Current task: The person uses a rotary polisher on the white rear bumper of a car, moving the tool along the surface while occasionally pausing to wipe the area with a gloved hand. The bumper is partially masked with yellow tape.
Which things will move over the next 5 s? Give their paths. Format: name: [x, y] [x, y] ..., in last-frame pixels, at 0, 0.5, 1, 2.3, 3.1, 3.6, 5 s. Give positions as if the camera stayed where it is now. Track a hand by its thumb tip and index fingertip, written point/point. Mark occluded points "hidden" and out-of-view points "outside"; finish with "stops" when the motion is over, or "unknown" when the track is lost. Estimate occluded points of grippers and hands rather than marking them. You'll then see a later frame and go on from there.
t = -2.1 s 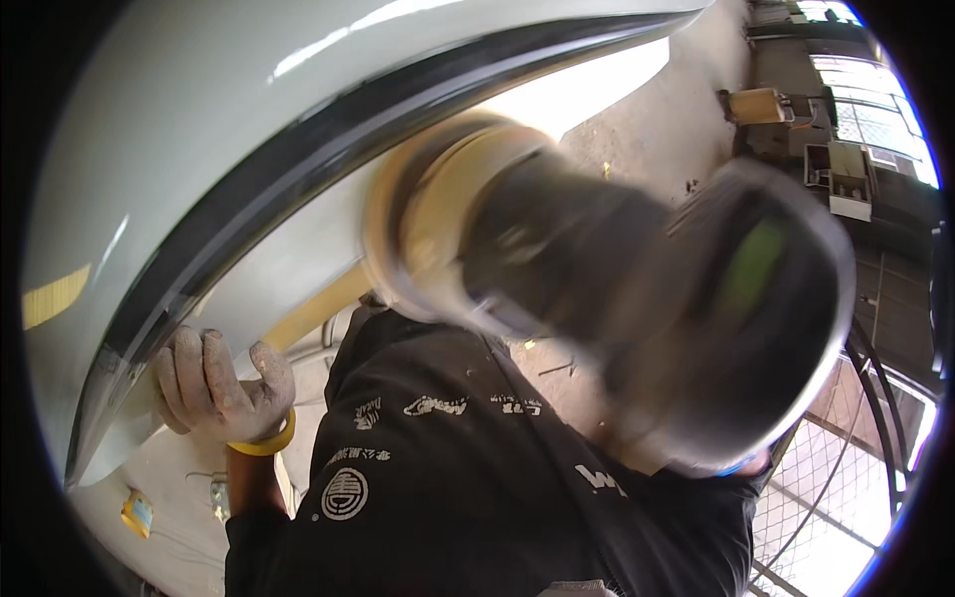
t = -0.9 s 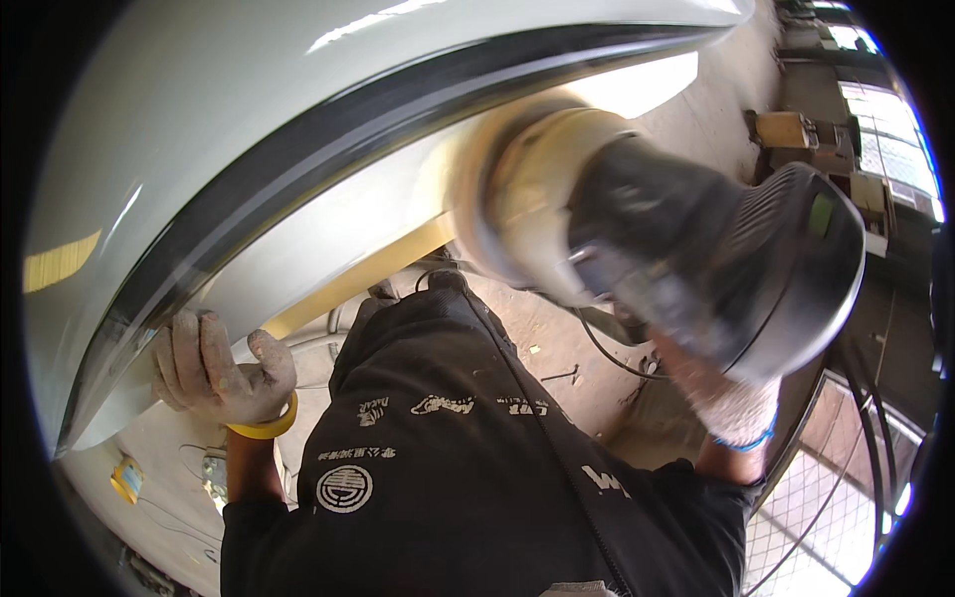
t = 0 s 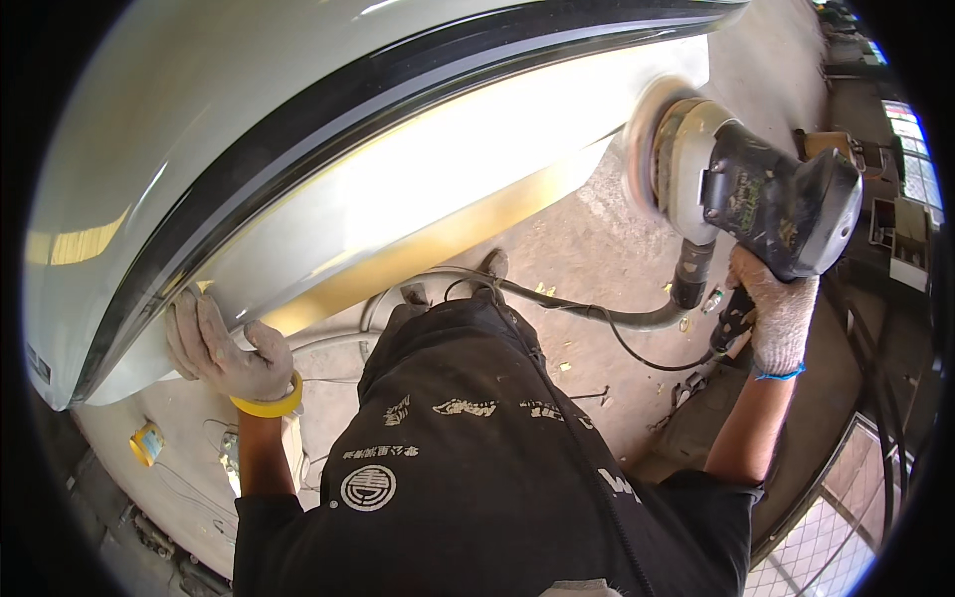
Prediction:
black and gray rotary polisher: [739, 179] [523, 334] [609, 273] [636, 230] [778, 193] [753, 172] [719, 251]
left hand: [238, 325]/[200, 290] [226, 336]/[213, 296] [197, 333]/[202, 301] [230, 313]/[208, 283] [523, 136]/[552, 55] [404, 216]/[371, 129] [491, 273]/[495, 246]
right hand: [741, 248]/[746, 241] [541, 432]/[583, 332] [606, 370]/[659, 274] [624, 326]/[684, 231] [777, 245]/[785, 221] [758, 232]/[773, 193] [712, 283]/[743, 220]

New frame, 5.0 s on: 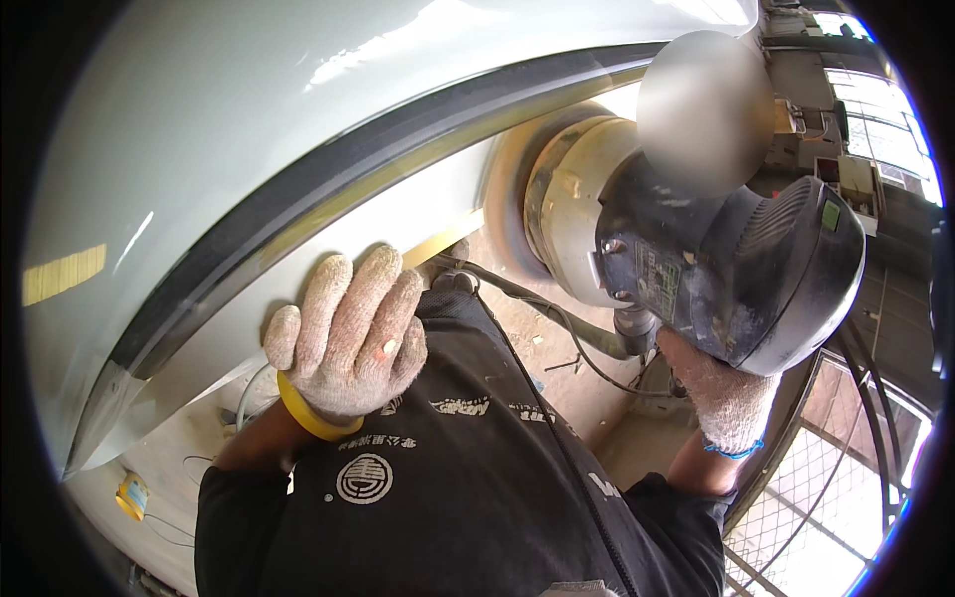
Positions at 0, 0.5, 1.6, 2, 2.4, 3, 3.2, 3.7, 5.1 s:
black and gray rotary polisher: [679, 251] [643, 281] [632, 256] [655, 264] [658, 236] [634, 268] [680, 204] [730, 157] [734, 171]
left hand: [393, 308]/[397, 275] [425, 297]/[394, 219] [431, 311]/[389, 253] [442, 265]/[445, 177] [420, 293]/[435, 207] [394, 326]/[392, 292] [404, 317]/[389, 283] [369, 317]/[341, 289] [421, 368]/[401, 315]
right hand: [672, 291]/[707, 209] [652, 334]/[678, 260] [669, 288]/[698, 215] [670, 332]/[697, 266] [665, 292]/[692, 236] [677, 288]/[694, 250] [693, 253]/[705, 227] [730, 200]/[730, 200] [732, 220]/[731, 221]

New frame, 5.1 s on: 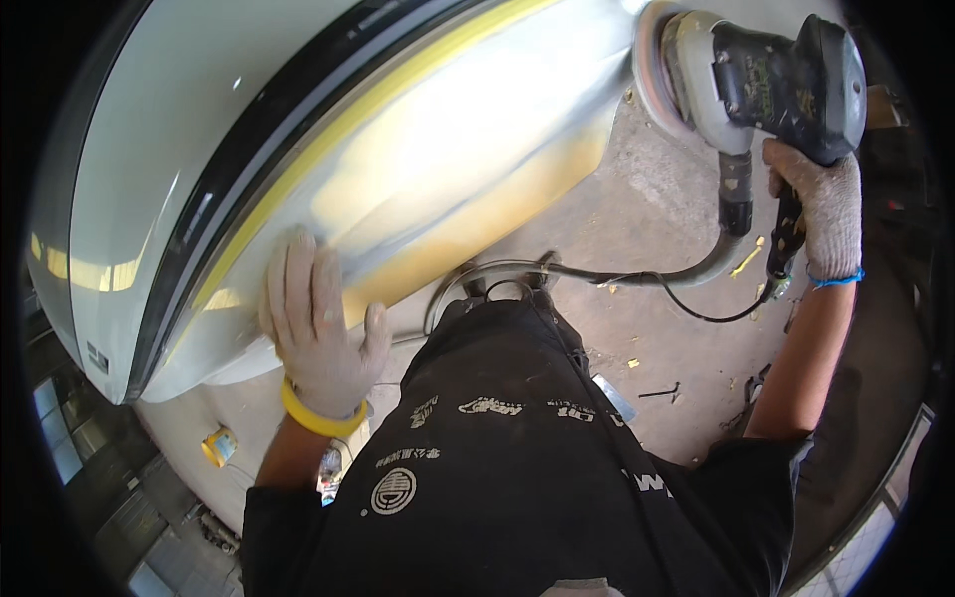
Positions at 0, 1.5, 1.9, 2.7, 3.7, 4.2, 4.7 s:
black and gray rotary polisher: [749, 82] [480, 265] [449, 282] [682, 109] [626, 132] [658, 125] [622, 168]
left hand: [369, 294]/[328, 238] [411, 319]/[416, 295] [424, 320]/[432, 303] [444, 281]/[450, 243] [379, 215]/[328, 174] [382, 217]/[331, 179] [431, 225]/[416, 181]
right hand: [762, 148]/[767, 153] [516, 309]/[519, 264] [472, 342]/[506, 260] [664, 162]/[681, 142] [601, 200]/[637, 159] [630, 180]/[646, 154] [592, 229]/[609, 198]

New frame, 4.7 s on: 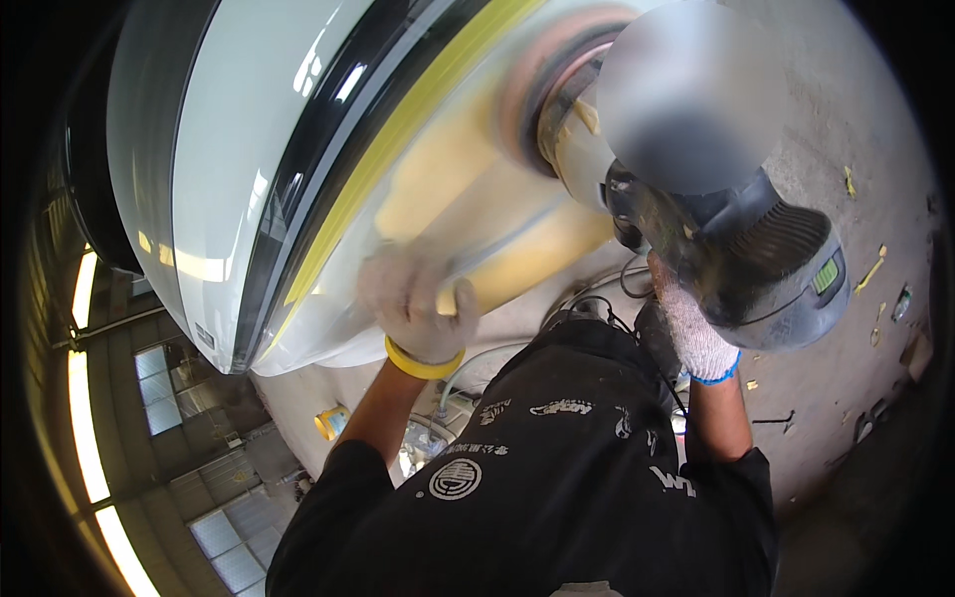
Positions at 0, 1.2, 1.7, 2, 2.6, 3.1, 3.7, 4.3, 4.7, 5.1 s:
black and gray rotary polisher: [679, 201] [584, 285] [656, 314] [488, 336] [671, 208] [853, 61] [507, 255] [516, 265] [789, 33] [826, 28]
left hand: [466, 283]/[432, 254] [435, 355]/[440, 342] [450, 312]/[456, 295] [394, 324]/[391, 306] [370, 301]/[359, 282] [373, 306]/[336, 283] [360, 286]/[336, 247] [362, 293]/[343, 263] [346, 308]/[317, 285] [470, 232]/[426, 168]
right hand: [644, 277]/[663, 240] [568, 351]/[616, 308] [621, 384]/[683, 340] [512, 417]/[543, 319] [686, 342]/[762, 224] [867, 156]/[873, 147] [523, 354]/[585, 217] [513, 377]/[577, 228] [816, 130]/[847, 103] [861, 109]/[872, 114]

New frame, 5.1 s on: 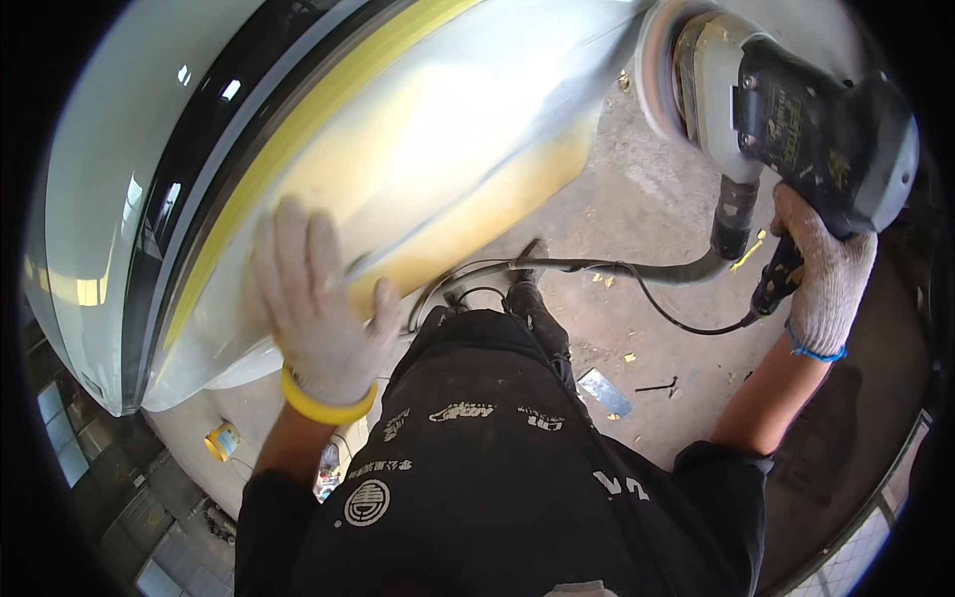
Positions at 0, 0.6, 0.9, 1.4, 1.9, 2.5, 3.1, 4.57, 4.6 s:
black and gray rotary polisher: [776, 113] [760, 127] [748, 114] [681, 101] [363, 183] outside [694, 15] [321, 184] [337, 167]
left hand: [376, 275]/[331, 210] [479, 245]/[476, 171] [345, 263]/[335, 222] [236, 228]/[226, 196] [213, 189]/[208, 157] [292, 233]/[269, 177] [437, 171]/[417, 75] [400, 265]/[403, 226] [401, 264]/[404, 225]
right hand: [782, 189]/[789, 188] [769, 195]/[798, 154] [760, 203]/[810, 126] [710, 206]/[776, 91] [439, 297]/[470, 95] [729, 75]/[750, 56] [673, 63]/[684, 64] [370, 295]/[426, 165] [383, 280]/[448, 149]

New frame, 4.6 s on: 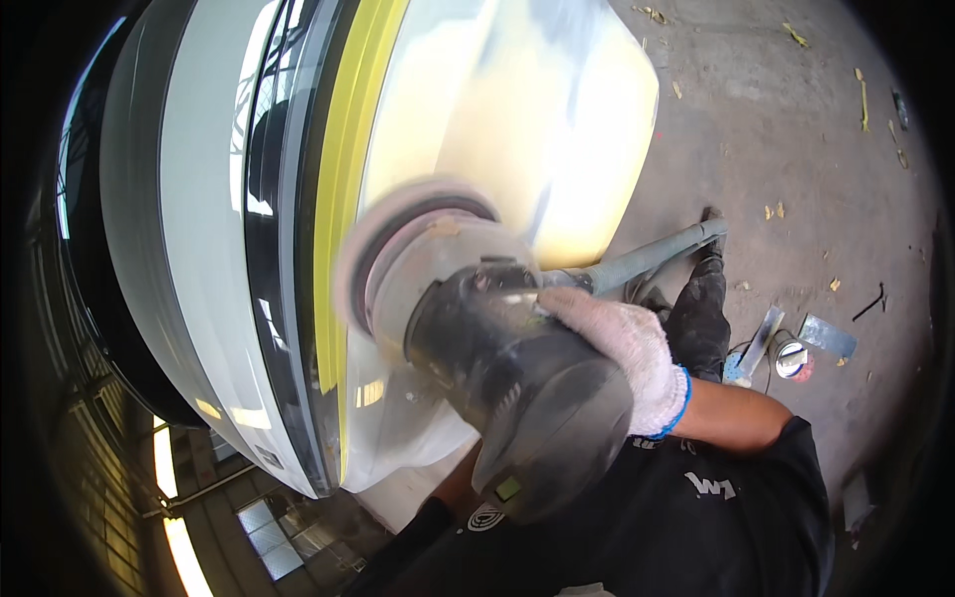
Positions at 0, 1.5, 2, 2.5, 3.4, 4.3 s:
black and gray rotary polisher: [480, 340] [598, 161] [563, 151] [626, 177] [734, 58] [739, 66]
left hand: [579, 347]/[569, 315] [435, 316]/[358, 304] [430, 314]/[353, 305] [442, 293]/[366, 278] [408, 261]/[352, 228] [427, 97]/[390, 41]
right hand: [545, 390]/[541, 292] [631, 224]/[628, 145] [619, 233]/[613, 138] [675, 241]/[667, 184] [765, 121]/[774, 99] [774, 105]/[767, 68]

